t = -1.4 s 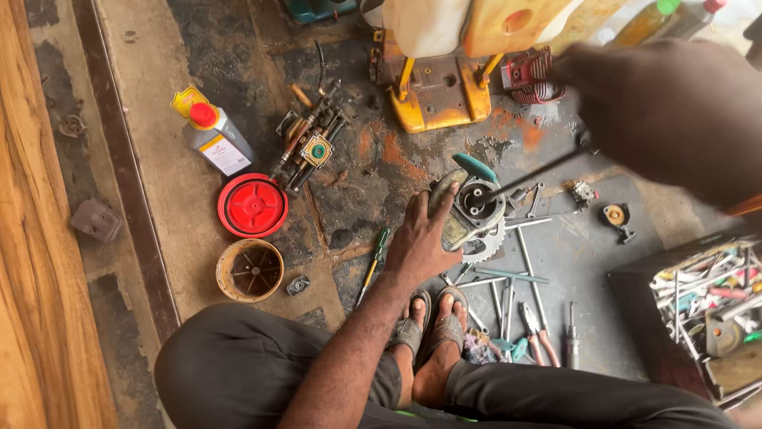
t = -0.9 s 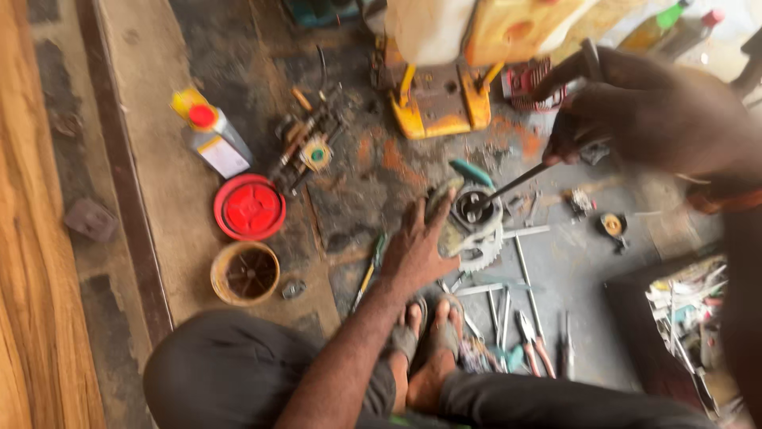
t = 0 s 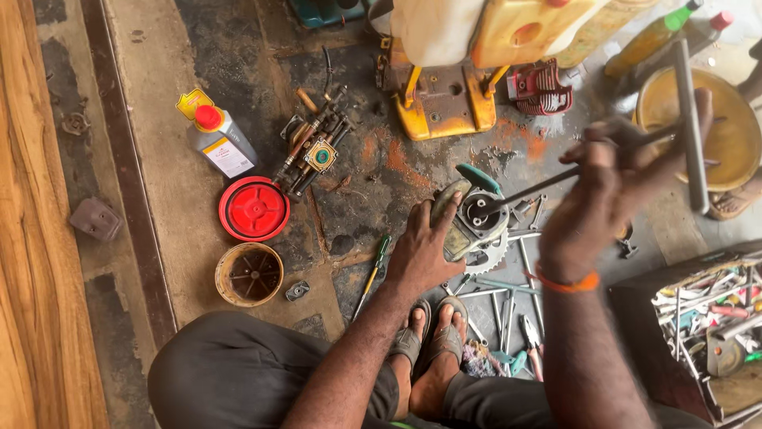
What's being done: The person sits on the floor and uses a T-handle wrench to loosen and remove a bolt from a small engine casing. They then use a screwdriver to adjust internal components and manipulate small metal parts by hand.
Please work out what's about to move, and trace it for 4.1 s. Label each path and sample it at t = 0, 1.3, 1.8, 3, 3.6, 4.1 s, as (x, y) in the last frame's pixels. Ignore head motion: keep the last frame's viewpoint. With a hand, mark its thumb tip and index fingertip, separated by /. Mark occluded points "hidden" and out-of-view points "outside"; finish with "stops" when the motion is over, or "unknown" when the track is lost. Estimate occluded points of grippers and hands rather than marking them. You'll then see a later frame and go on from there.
steel T-handle wrench: (589, 167) (567, 173) (583, 164) (578, 160) (659, 279) (597, 308)
grey-green engine casing with teal handle: (472, 219) (471, 216) (473, 217) (478, 219) (486, 228) (488, 224)
left hand: (462, 264)/(453, 192) (460, 262)/(454, 190) (466, 260)/(453, 190) (468, 222)/(441, 182) (468, 225)/(465, 210) (462, 221)/(452, 208)
right hand: (633, 145)/(669, 107) (651, 158)/(609, 140) (668, 153)/(617, 156) (650, 89)/(578, 104) (745, 240)/(706, 242) (629, 264)/(607, 266)

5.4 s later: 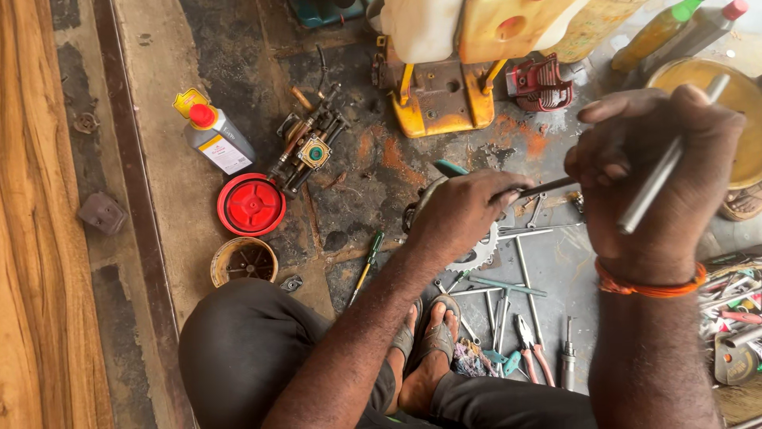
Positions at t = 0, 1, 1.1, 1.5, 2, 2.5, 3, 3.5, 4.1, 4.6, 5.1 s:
steel T-handle wrench: (577, 180) (574, 170) (575, 168) (549, 156) (545, 158) (558, 149) (659, 220) (540, 325) (539, 314) (538, 304) (538, 304)
grey-green engine casing with teal handle: (438, 197) (438, 197) (438, 197) (438, 197) (438, 197) (438, 197) (438, 197) (484, 228) (465, 222) (455, 228) (514, 248)
left hand: (518, 199)/(529, 180) (523, 200)/(527, 170) (522, 201)/(528, 169) (514, 184)/(525, 168) (533, 181)/(509, 156) (522, 180)/(506, 162) (465, 176)/(450, 165) (447, 212)/(444, 210) (453, 222)/(396, 181) (415, 210)/(412, 219) (501, 295)/(527, 255)
right hand: (707, 99)/(607, 149) (583, 130)/(545, 107) (573, 130)/(545, 111) (627, 102)/(547, 104) (544, 150)/(551, 129) (518, 161)/(533, 136) (706, 196)/(700, 187) (533, 310)/(532, 310) (495, 259)/(480, 256) (498, 201)/(484, 201) (530, 249)/(510, 229)

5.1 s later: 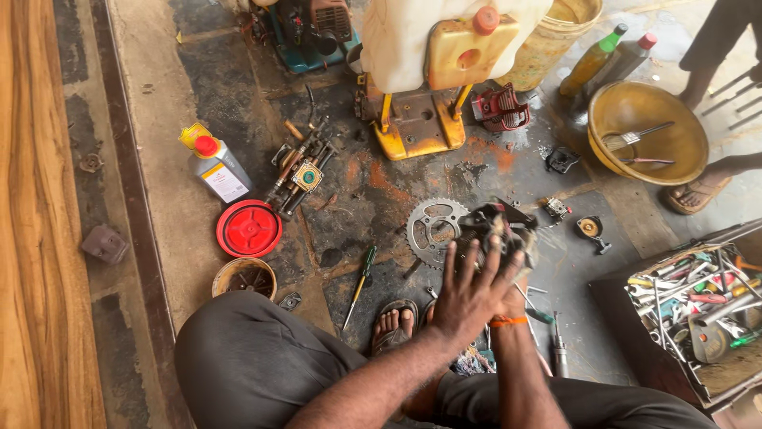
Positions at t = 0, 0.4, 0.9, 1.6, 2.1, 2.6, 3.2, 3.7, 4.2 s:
grey-green engine casing with teal handle: (495, 236) (459, 227) (442, 220) (456, 215) stops
small cylindrical metal nut: hidden hidden hidden (451, 279) (455, 278) (456, 280) (459, 283) (460, 289) (460, 293)
left hand: (491, 283)/(508, 241) (447, 228)/(431, 208) (425, 218)/(401, 214) (439, 276)/(451, 281) (443, 278)/(448, 284) (443, 276)/(446, 282) (445, 278)/(451, 284) (454, 286)/(455, 291) (456, 289)/(458, 299)
right hand: (515, 241)/(495, 225) (504, 236)/(494, 225) (490, 265)/(478, 263) (458, 293)/(456, 273) (461, 294)/(462, 277) (463, 297)/(465, 279) (467, 296)/(468, 277) (464, 306)/(464, 282) (469, 308)/(465, 293)

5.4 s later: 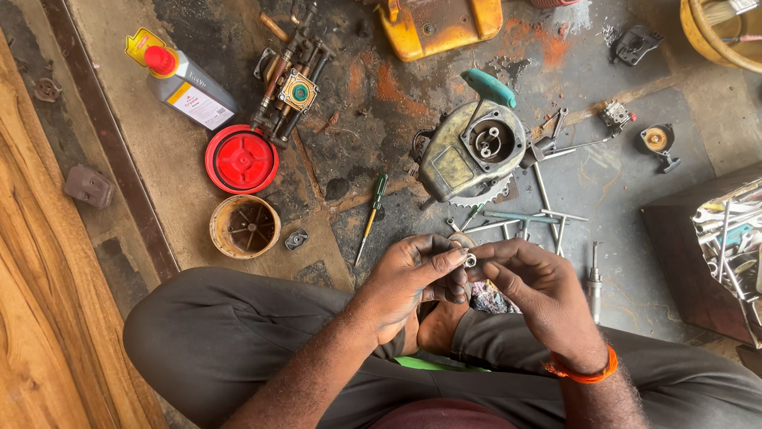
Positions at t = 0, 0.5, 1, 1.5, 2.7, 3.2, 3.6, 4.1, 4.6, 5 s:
small cylindrical metal nut: (469, 260) (472, 264) (468, 255) (442, 240) (452, 251) (461, 250) (457, 249) (458, 251) (458, 249) (463, 261)
thin silver bolt: hidden hidden hidden hidden (481, 267) (471, 260) (466, 261) (461, 262) (468, 260) (469, 267)
left hand: (454, 254)/(461, 261) (463, 260)/(468, 263) (463, 261)/(469, 251) (435, 243)/(450, 233) (443, 251)/(463, 240) (458, 255)/(475, 238) (446, 249)/(465, 241) (443, 251)/(461, 239) (450, 255)/(462, 239) (454, 256)/(465, 239)
right hand: (490, 274)/(477, 259) (481, 284)/(477, 261) (478, 277)/(469, 248) (601, 210)/(606, 201) (497, 251)/(493, 260) (483, 280)/(469, 274) (474, 282)/(471, 265) (463, 279)/(467, 260) (475, 282)/(472, 261) (472, 284)/(472, 265)

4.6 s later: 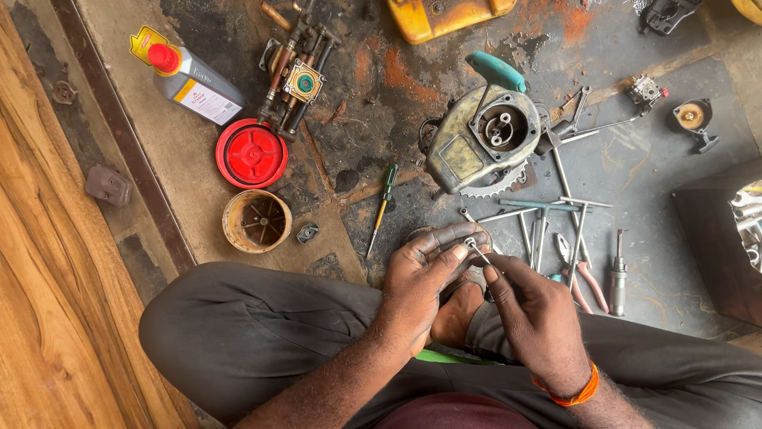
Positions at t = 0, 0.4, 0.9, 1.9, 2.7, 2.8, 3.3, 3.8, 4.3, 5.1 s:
small cylindrical metal nut: (470, 243) (475, 255) (492, 271) (498, 291) (485, 264) (485, 265) (481, 260) (476, 269) (480, 270) (477, 260)
thin silver bolt: (481, 254) (483, 261) (489, 266) (501, 278) (494, 269) (494, 267) (492, 261) (498, 267) (493, 268) (485, 269)
left hand: (461, 249)/(474, 232) (465, 250)/(478, 232) (500, 289)/(501, 253) (490, 281)/(498, 257) (479, 262)/(493, 256) (479, 260)/(495, 254) (469, 252)/(489, 251) (466, 255)/(485, 244) (474, 267)/(490, 245) (468, 260)/(487, 253)
right hand: (488, 277)/(486, 254) (486, 279)/(486, 259) (502, 284)/(480, 283) (514, 301)/(508, 276) (499, 288)/(507, 280) (496, 287)/(507, 283) (493, 276)/(501, 276) (492, 283)/(503, 275) (488, 289)/(496, 265) (496, 286)/(503, 282)

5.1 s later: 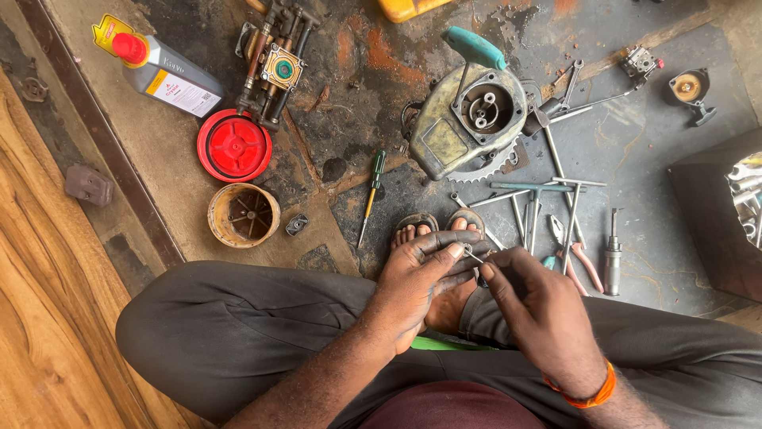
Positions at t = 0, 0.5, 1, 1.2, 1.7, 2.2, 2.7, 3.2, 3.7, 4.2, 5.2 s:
small cylindrical metal nut: (466, 249) (463, 246) (458, 244) (455, 244) (451, 239) (465, 247) (464, 249) (462, 246) (459, 246) (462, 249) (459, 243)
thin silver bolt: (475, 257) (470, 255) (463, 253) (460, 254) (458, 250) (479, 260) (471, 255) (468, 255) stops
left hand: (456, 249)/(476, 241) (457, 248)/(475, 236) (452, 244)/(469, 231) (446, 241)/(462, 231) (445, 241)/(459, 226) (460, 245)/(477, 239) (454, 245)/(475, 242) (452, 244)/(475, 240) (451, 245)/(474, 246) (453, 246)/(476, 240) (448, 242)/(472, 233)
right hand: (486, 275)/(493, 270) (476, 271)/(487, 276) (466, 267)/(476, 271) (458, 267)/(470, 267) (465, 267)/(470, 273) (470, 265)/(473, 246) (478, 274)/(482, 259) (472, 274)/(484, 276) (462, 268)/(471, 270) (466, 270)/(467, 281) (464, 271)/(466, 277)

